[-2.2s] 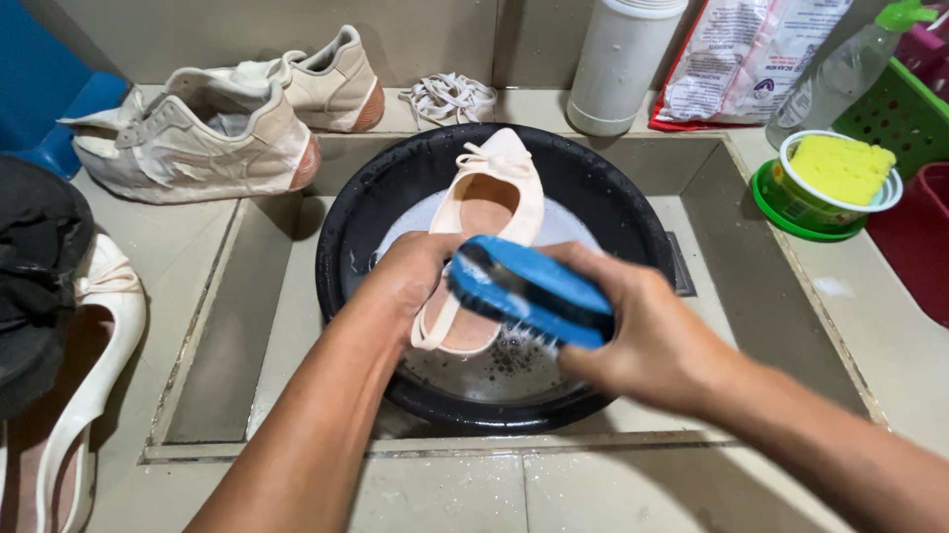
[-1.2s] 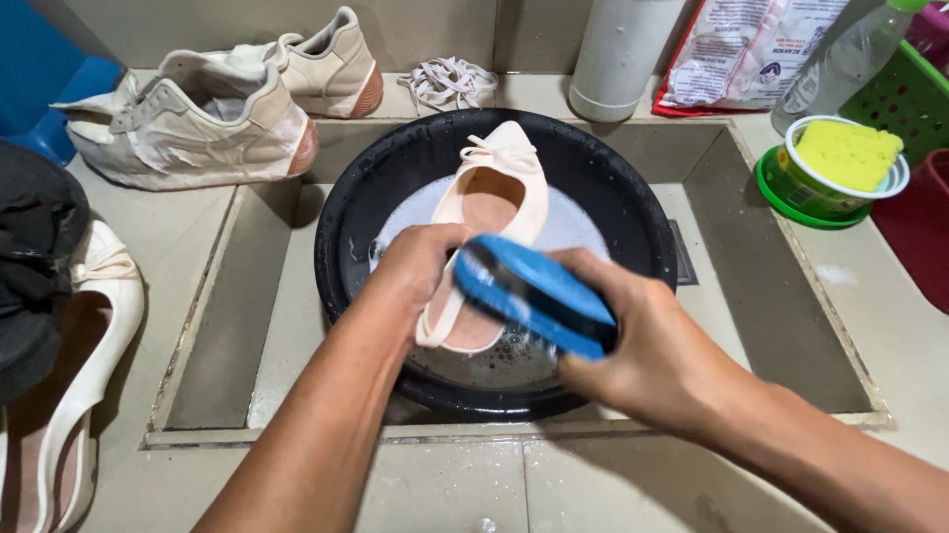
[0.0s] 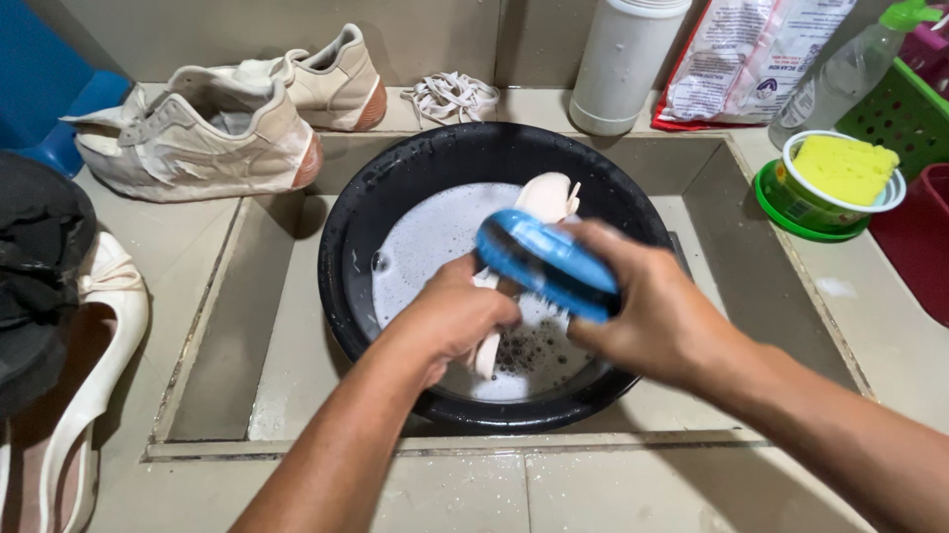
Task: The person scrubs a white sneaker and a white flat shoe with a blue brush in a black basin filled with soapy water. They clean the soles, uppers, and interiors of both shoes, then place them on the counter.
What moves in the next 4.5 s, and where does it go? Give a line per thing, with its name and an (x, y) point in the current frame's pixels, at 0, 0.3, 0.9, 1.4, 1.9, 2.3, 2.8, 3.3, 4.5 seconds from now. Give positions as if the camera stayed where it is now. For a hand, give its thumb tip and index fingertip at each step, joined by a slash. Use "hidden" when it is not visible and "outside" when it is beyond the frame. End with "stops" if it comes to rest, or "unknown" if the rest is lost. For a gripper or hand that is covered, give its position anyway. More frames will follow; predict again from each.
white slingback flat shoe with bow: (519, 274) (514, 293) (483, 291) (439, 290) (456, 286) (464, 276) (470, 304) (489, 304) (445, 278)
blue scrub brush: (546, 265) (573, 235) (572, 213) (502, 246) (500, 252) (502, 241) (492, 252) (537, 270) (494, 242)
left hand: (515, 324)/(509, 255) (521, 331)/(523, 259) (484, 302)/(480, 313) (440, 274)/(419, 259) (441, 267)/(434, 249) (465, 265)/(439, 252) (463, 270)/(433, 261) (476, 282)/(446, 262) (435, 280)/(426, 249)
right hand: (581, 303)/(564, 211) (585, 286)/(568, 197) (574, 264)/(583, 210) (526, 292)/(528, 238) (517, 304)/(512, 235) (518, 299)/(516, 225) (525, 316)/(518, 237) (546, 318)/(542, 247) (496, 316)/(503, 235)

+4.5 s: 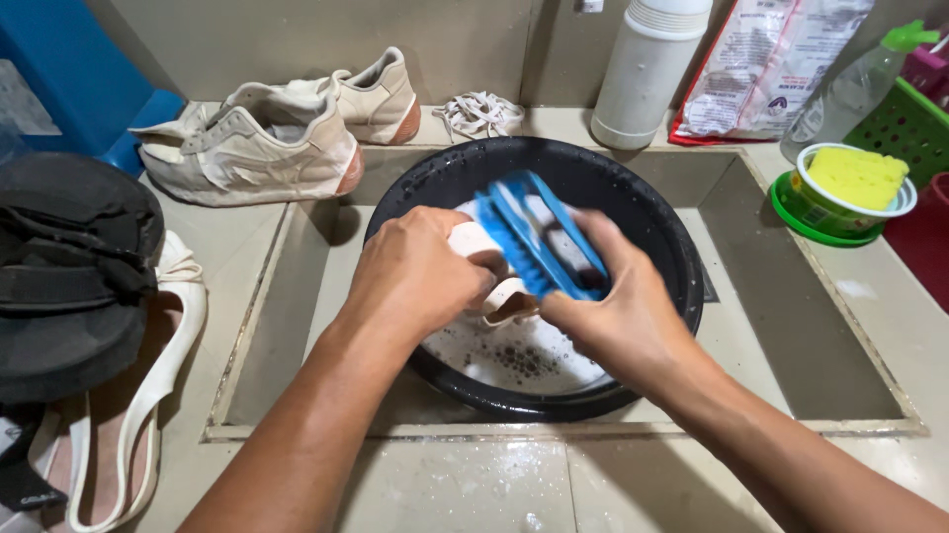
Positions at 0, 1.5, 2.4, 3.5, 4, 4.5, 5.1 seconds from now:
white slingback flat shoe with bow: (494, 274) (498, 260) (531, 250) (540, 255) (556, 259) (558, 270) (559, 253)
blue scrub brush: (541, 240) (565, 251) (588, 182) (572, 147) (588, 148) (573, 176) (612, 165)
left hand: (487, 275)/(476, 248) (493, 226)/(479, 208) (537, 209)/(516, 183) (541, 206)/(520, 173) (574, 223)/(564, 198) (588, 223)/(574, 195) (573, 228)/(561, 194)
right hand: (545, 306)/(547, 235) (568, 268)/(571, 220) (587, 213)/(579, 112) (593, 215)/(589, 108) (614, 203)/(595, 105) (624, 208)/(577, 111) (631, 208)/(585, 106)

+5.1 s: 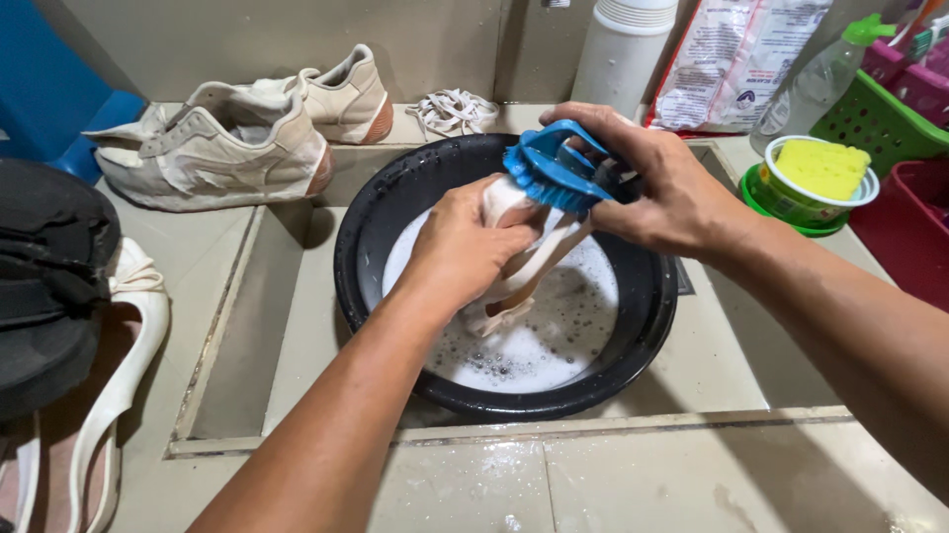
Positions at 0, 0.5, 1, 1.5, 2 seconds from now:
white slingback flat shoe with bow: (522, 259) (515, 256) (490, 263) (474, 248) (505, 261)
blue scrub brush: (566, 169) (571, 170) (562, 237) (557, 236) (548, 155)
left hand: (534, 233)/(522, 199) (531, 237)/(524, 207) (497, 237)/(491, 201) (511, 258)/(462, 177) (518, 238)/(490, 197)
right hand: (588, 212)/(537, 110) (589, 213)/(540, 111) (570, 276)/(556, 199) (558, 249)/(550, 208) (565, 217)/(566, 110)

